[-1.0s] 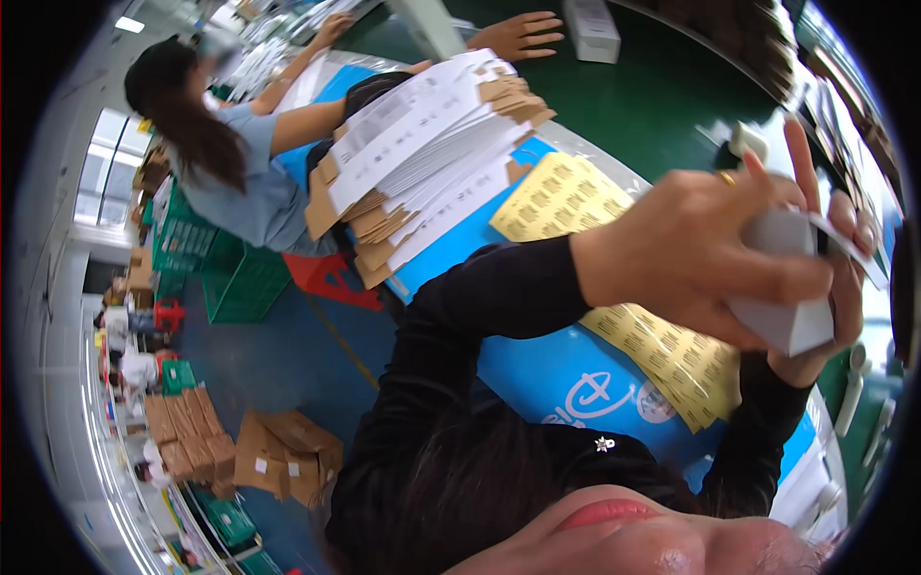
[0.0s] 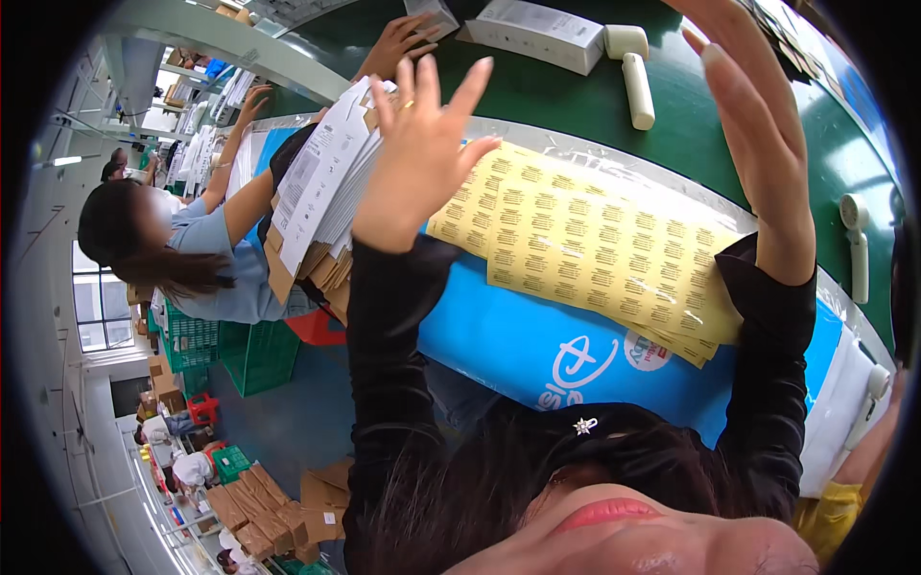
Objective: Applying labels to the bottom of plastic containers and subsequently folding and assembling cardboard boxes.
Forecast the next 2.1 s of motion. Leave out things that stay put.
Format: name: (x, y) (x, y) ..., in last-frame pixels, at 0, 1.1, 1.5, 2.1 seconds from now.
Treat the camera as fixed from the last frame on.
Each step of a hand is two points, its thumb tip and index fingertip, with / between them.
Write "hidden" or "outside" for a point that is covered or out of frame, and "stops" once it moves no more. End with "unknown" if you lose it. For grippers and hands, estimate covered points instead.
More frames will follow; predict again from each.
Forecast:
white cardboard box: (319, 170) (644, 65) (703, 136) (673, 214)
left hand: (488, 130)/(478, 62) (634, 134)/outside (672, 193)/(740, 145) (710, 263)/(741, 224)
right hand: (716, 64)/(675, 2) (776, 168)/(751, 47) (793, 81)/outside (771, 179)/(696, 44)

